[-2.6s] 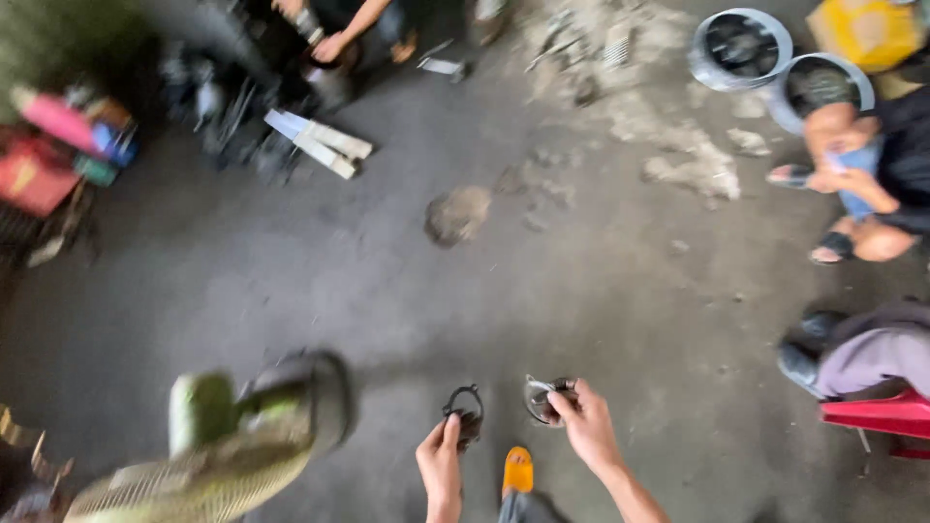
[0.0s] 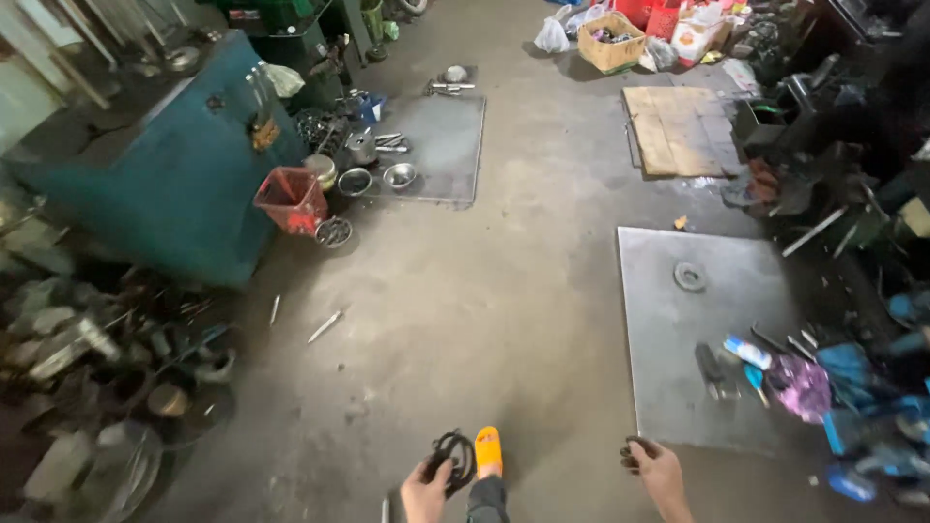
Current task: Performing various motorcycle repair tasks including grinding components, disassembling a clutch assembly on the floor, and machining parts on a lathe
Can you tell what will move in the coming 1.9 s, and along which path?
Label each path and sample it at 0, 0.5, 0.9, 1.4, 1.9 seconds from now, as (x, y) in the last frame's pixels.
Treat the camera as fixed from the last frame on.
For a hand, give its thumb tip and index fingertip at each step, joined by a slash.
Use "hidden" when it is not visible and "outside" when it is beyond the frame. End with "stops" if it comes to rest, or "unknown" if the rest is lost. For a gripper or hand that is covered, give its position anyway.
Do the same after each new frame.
dark three-lug metal ring plate: (452, 461) (486, 190) (523, 104) (516, 29) outside
dark three-lug metal ring plate: (452, 461) (485, 190) (522, 104) (515, 29) outside
plain thin metal ring: (455, 462) (488, 191) (524, 105) (517, 29) outside
left hand: (446, 464)/(441, 460) (480, 189)/(479, 190) (515, 104)/(514, 107) (508, 36)/(509, 40) outside

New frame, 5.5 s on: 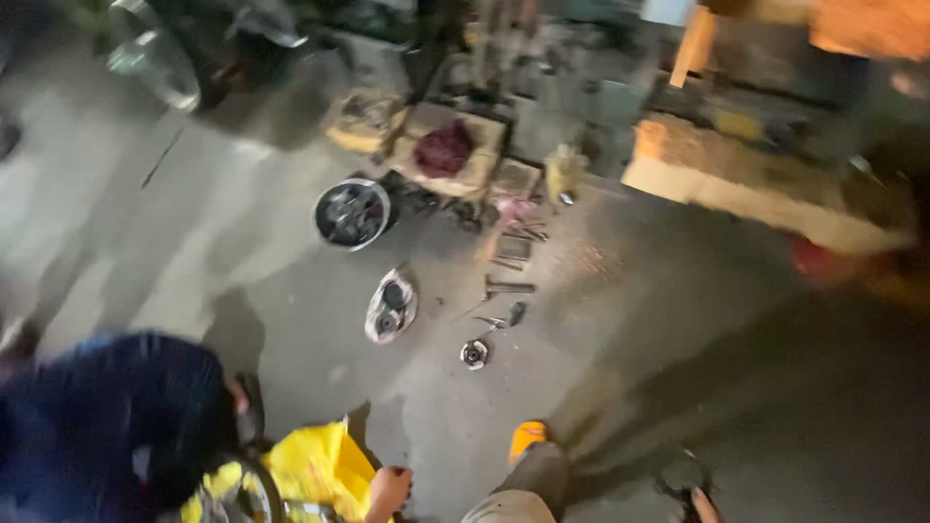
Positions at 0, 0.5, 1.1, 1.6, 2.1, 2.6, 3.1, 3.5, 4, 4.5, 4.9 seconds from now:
dark three-lug metal ring plate: (683, 479) (549, 364) (530, 349) (485, 398) (472, 388) (472, 388) (474, 387) (495, 375) (470, 349) stops
dark three-lug metal ring plate: (683, 479) (550, 364) (531, 350) (485, 400) (478, 397) stops
plain thin metal ring: (683, 479) (551, 364) (532, 350) (485, 398) (472, 388) (475, 388) (484, 409) stops
left hand: (409, 470)/(410, 479) (503, 409)/(518, 407) (532, 362)/(529, 364) (489, 407)/(487, 411) (483, 411)/(482, 414) (473, 393)/(470, 398) (484, 419)/(482, 420) (486, 400)/(484, 403) (473, 370)/(470, 370) (467, 362)/(465, 365) (468, 363)/(469, 367)
right hand: (698, 467)/(684, 469) (566, 360)/(564, 360) (532, 335)/(534, 338) (486, 387)/(486, 387) (461, 364)/(455, 365) (473, 342)/(469, 342) (471, 380)/(463, 378) (494, 367)/(490, 367) (476, 342)/(476, 343) (476, 344)/(481, 342) (478, 343)/(484, 340)

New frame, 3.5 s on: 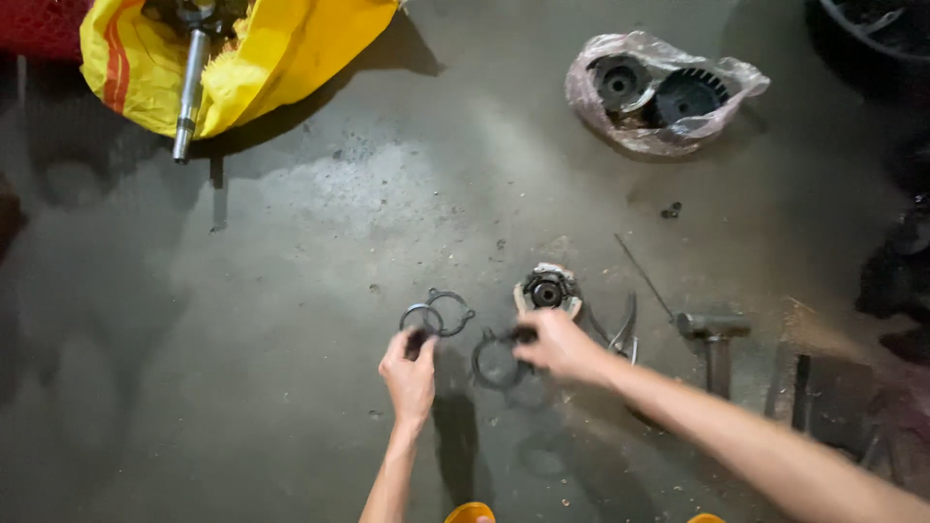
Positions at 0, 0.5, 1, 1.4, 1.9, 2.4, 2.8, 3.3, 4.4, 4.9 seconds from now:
dark three-lug metal ring plate: (498, 360) (559, 298) (548, 298) stops
metal pliers: (620, 337) (620, 337) (620, 337) (620, 337) (620, 337) (629, 306) (590, 321) (575, 290) (567, 400) (556, 424)
left hand: (438, 338)/(431, 332) (508, 303)/(506, 296) (525, 290)/(515, 285) (522, 290)/(513, 293) (526, 312)/(512, 305) (534, 311)/(510, 306) (536, 312)/(509, 308) (537, 312)/(510, 307) (423, 316)/(416, 310) (405, 326)/(395, 326)
right hand: (519, 360)/(516, 346) (576, 311)/(573, 310) (566, 309)/(568, 320) (566, 314)/(573, 328) (633, 317)/(650, 326) (615, 317)/(622, 313) (572, 312)/(565, 311) (557, 275)/(549, 274) (559, 399)/(588, 400) (571, 398)/(574, 394)

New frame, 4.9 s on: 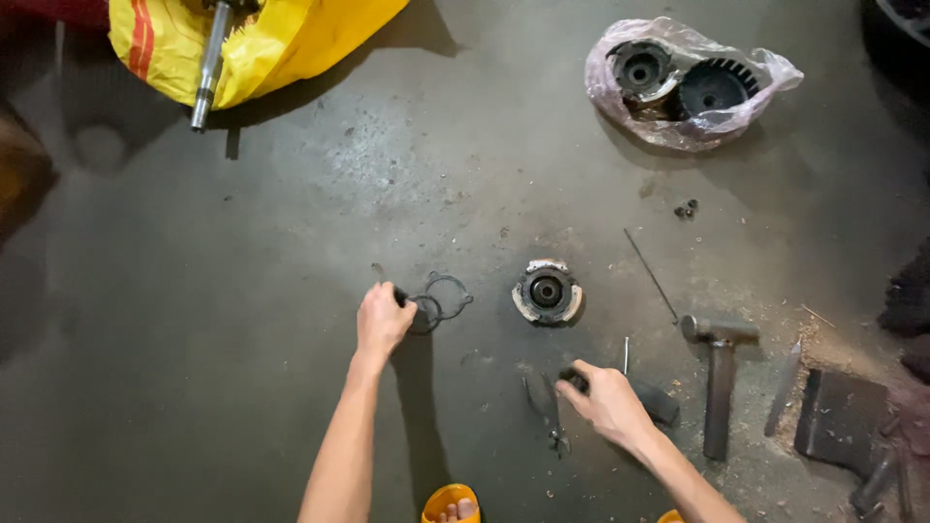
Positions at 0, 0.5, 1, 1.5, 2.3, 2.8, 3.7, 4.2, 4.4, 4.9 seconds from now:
dark three-lug metal ring plate: (446, 296) (446, 296) (446, 296) (446, 296) (465, 307) (554, 292) stops
plain thin metal ring: (420, 314) (509, 324) (546, 287) (545, 288) (546, 288) (546, 288) hidden hidden hidden hidden
metal pliers: (548, 413) (548, 413) (548, 413) (548, 413) (548, 413) (548, 413) (548, 413) (548, 413) (548, 413) (583, 406)
left hand: (405, 305)/(395, 303) (500, 332)/(505, 320) (525, 293)/(516, 292) (520, 296)/(510, 293) (451, 303)/(448, 298) (497, 296)/(496, 294) (526, 291)/(513, 286) (517, 287)/(510, 284) (487, 257)/(487, 252) (503, 242)/(493, 236)
right hand: (563, 388)/(566, 384) (536, 340)/(534, 335) (566, 292)/(577, 299) (569, 296)/(583, 300) (557, 338)/(560, 322) (578, 308)/(575, 305) (563, 301)/(573, 314) (567, 306)/(583, 310) (552, 403)/(576, 384) (585, 432)/(592, 415)

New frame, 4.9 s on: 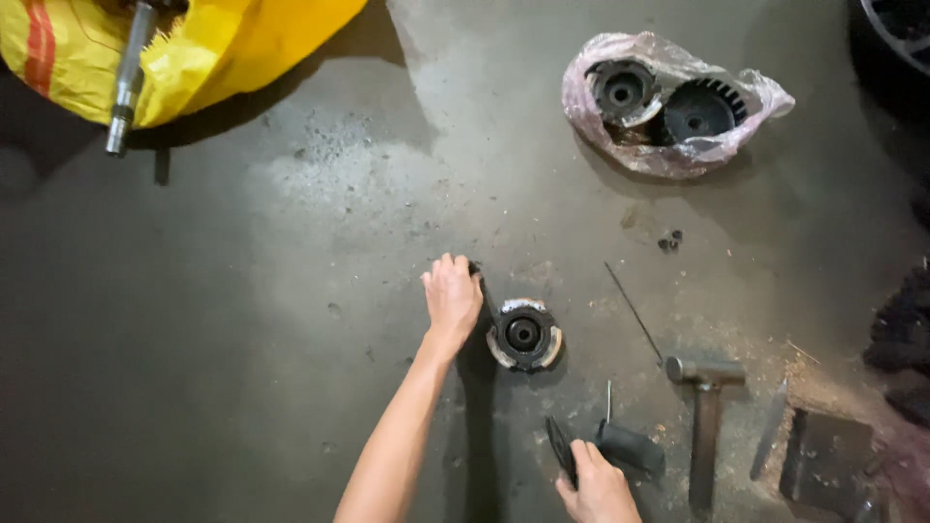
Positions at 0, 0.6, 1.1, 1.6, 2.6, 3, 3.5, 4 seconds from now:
metal pliers: (562, 450) (575, 358) (505, 370) (510, 374) (581, 384) (565, 404) (559, 392) (555, 386)
left hand: (475, 276)/(464, 270) (452, 333)/(448, 327) (485, 350)/(482, 344) (496, 360)/(495, 360) (506, 339)/(488, 346) (531, 344)/(509, 346) (535, 345)/(521, 344) (537, 347)/(524, 347)
right hand: (565, 478)/(573, 459) (571, 379)/(563, 373) (506, 379)/(507, 399) (519, 381)/(527, 408) (578, 396)/(561, 418) (567, 423)/(564, 445) (555, 406)/(555, 426) (546, 405)/(553, 415)

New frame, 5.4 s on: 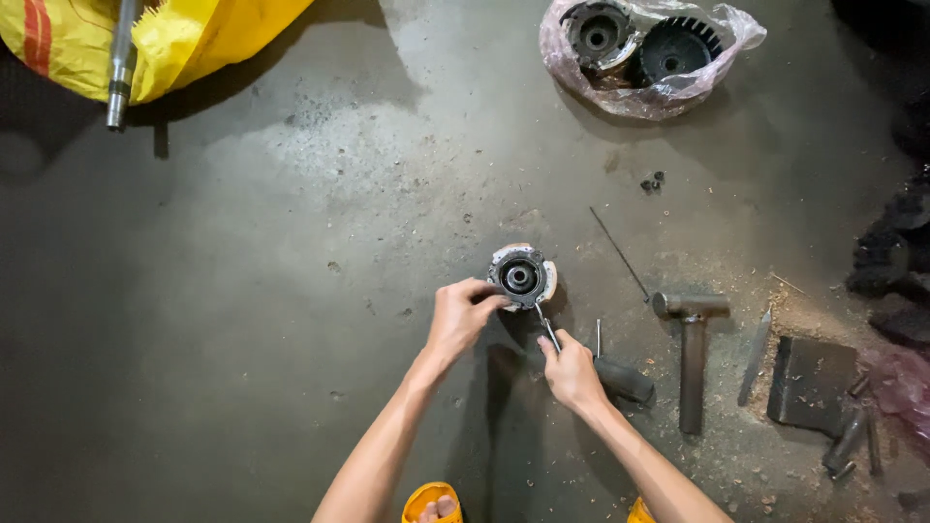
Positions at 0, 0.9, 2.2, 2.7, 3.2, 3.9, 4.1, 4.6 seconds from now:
metal pliers: (549, 330) (548, 327) (561, 346) (556, 312) (496, 290) (513, 295) (548, 306) (580, 326)
left hand: (506, 301)/(503, 295) (531, 298)/(524, 296) (465, 236)/(469, 223) (459, 220)/(461, 211) (475, 273)/(462, 244) (498, 284)/(496, 281) (457, 275)/(458, 274) (550, 313)/(519, 240)
right hand: (542, 341)/(549, 357) (542, 341)/(548, 355) (563, 362)/(551, 363) (557, 326)/(546, 339) (506, 298)/(508, 330) (518, 306)/(529, 334) (555, 303)/(546, 319) (592, 330)/(576, 350)

